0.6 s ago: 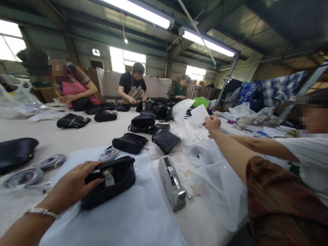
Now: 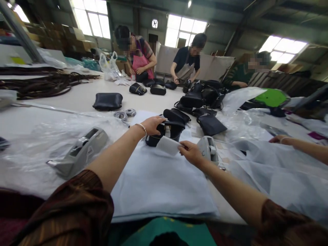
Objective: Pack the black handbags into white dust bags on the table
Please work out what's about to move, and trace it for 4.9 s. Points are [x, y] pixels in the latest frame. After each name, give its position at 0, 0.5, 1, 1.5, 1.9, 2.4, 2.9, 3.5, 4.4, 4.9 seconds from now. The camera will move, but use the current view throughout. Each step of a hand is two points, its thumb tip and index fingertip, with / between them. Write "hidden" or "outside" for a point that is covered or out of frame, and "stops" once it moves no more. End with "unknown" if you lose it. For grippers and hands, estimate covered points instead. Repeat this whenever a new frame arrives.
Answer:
black leather handbag: [167, 134] [167, 137] [168, 136] [167, 137] [167, 137] [169, 138] [163, 127] [162, 138] [160, 138] [160, 141]
small white foam pad: [168, 146] [162, 154] [167, 149] [166, 159] [162, 156] [161, 158] stops
left hand: [159, 134]/[166, 121] [158, 138]/[167, 126] [158, 136]/[164, 126] [157, 136]/[164, 126] [157, 136]/[164, 126] [157, 139]/[164, 129] [156, 134]/[162, 131] [154, 153]/[161, 144] [152, 148]/[159, 141] [149, 155]/[159, 146]
right hand: [179, 148]/[177, 148] [173, 158]/[167, 156] [176, 156]/[174, 155] [173, 163]/[174, 162] [171, 149]/[170, 148] [189, 139]/[185, 142] [177, 132]/[176, 131] [176, 142]/[176, 139] [169, 146]/[167, 144] [174, 143]/[175, 139]

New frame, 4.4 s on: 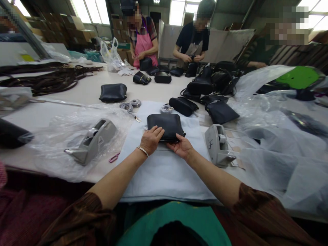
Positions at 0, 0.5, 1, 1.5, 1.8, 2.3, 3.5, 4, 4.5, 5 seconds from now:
coiled grey strap: [167, 108] [167, 108] [167, 108] [167, 108] [167, 108] [167, 108] [167, 108] [163, 108] [153, 109] [153, 109]
left hand: [158, 137]/[165, 131] [156, 144]/[165, 135] [155, 146]/[164, 135] [142, 147]/[139, 138] [142, 148]/[139, 138] [159, 152]/[158, 153] [173, 132]/[170, 118] [172, 134]/[171, 121] stops
right hand: [175, 135]/[173, 134] [180, 132]/[181, 128] [158, 126]/[161, 117] [159, 127]/[162, 117] [160, 127]/[163, 117] [159, 126]/[163, 117] [168, 123]/[164, 117] [165, 109]/[166, 111] [164, 109]/[162, 102] [187, 103]/[182, 101]

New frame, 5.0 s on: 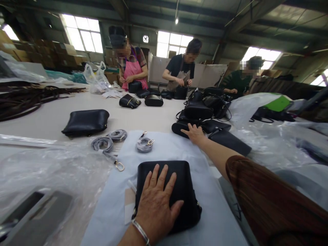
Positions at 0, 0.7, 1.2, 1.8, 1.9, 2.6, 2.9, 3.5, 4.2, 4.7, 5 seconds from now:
black leather handbag: [168, 195] [166, 196] [168, 199] [167, 197] [166, 198] [166, 196] [165, 197] [165, 197] [165, 201] [168, 206] [168, 206]
coiled grey strap: [145, 144] [145, 144] [140, 144] [112, 148] stops
black leather handbag: [186, 129] [164, 124] stops
thin white wrapping sheet: [174, 236] [168, 152] [114, 227] [152, 152] [153, 152] [157, 150] [155, 148] [152, 150] [167, 176] [173, 197] [165, 202]
left hand: [177, 201]/[176, 174] [181, 203]/[177, 174] [187, 207]/[177, 175] [183, 205]/[176, 175] [184, 205]/[176, 174] [181, 205]/[176, 174] [183, 204]/[176, 175] [182, 203]/[176, 175] [179, 202]/[175, 189] [174, 237]/[174, 205] outside/[168, 241]
right hand: [189, 133]/[182, 130] [172, 139]/[172, 140] [142, 153]/[142, 147] [164, 141]/[162, 137] [168, 142]/[166, 140] [168, 142]/[167, 144] [173, 159]/[171, 162] [173, 162]/[171, 151] [183, 209]/[184, 216] [186, 225]/[187, 229] [184, 228]/[183, 232]

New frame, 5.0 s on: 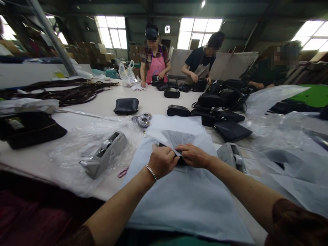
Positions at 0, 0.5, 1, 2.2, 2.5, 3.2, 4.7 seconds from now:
thin white wrapping sheet: [174, 140] [175, 143] [174, 143] [177, 142] [176, 144] [180, 146] [177, 146]
left hand: [179, 156]/[174, 155] [156, 138]/[155, 136] [159, 148]/[152, 148] [168, 151]/[160, 153] [160, 147]/[156, 144] [164, 158]/[179, 147] [178, 140]/[180, 134]
right hand: [184, 158]/[183, 160] [180, 155]/[176, 152] [178, 149]/[177, 152] [180, 160]/[172, 153] [178, 165]/[171, 153] [204, 158]/[195, 148] [169, 147]/[168, 136]

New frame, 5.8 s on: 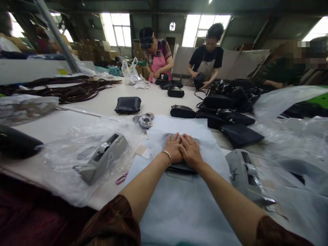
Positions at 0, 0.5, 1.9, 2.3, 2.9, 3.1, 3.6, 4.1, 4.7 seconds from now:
thin white wrapping sheet: [181, 154] [182, 160] [181, 169] [181, 172] [179, 171] [179, 171] [180, 174] [181, 167] [181, 160]
left hand: [186, 149]/[189, 137] [188, 151]/[188, 138] [185, 162]/[187, 146] [176, 164]/[187, 149] unknown
right hand: [179, 143]/[179, 135] [185, 151]/[185, 140] [183, 172]/[186, 150] [184, 172]/[187, 150] [183, 171]/[187, 147] [182, 170]/[187, 148] [182, 169]/[187, 148] [184, 156]/[183, 141] [179, 144]/[178, 133]

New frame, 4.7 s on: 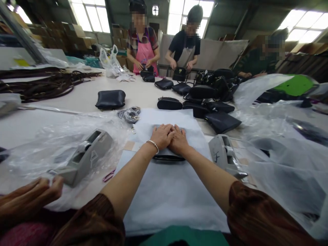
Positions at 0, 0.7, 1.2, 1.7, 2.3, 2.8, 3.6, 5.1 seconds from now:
thin white wrapping sheet: [169, 152] [169, 153] [172, 151] [173, 167] [173, 169] [173, 169] [173, 171] [169, 148]
left hand: [172, 133]/[172, 126] [172, 142]/[165, 128] stops
right hand: [166, 138]/[165, 127] [174, 138]/[179, 128] [189, 177]/[184, 163] [181, 227]/[180, 227] [185, 218]/[185, 221] [181, 230]/[180, 221] [188, 215]/[184, 221] [171, 127]/[170, 128]

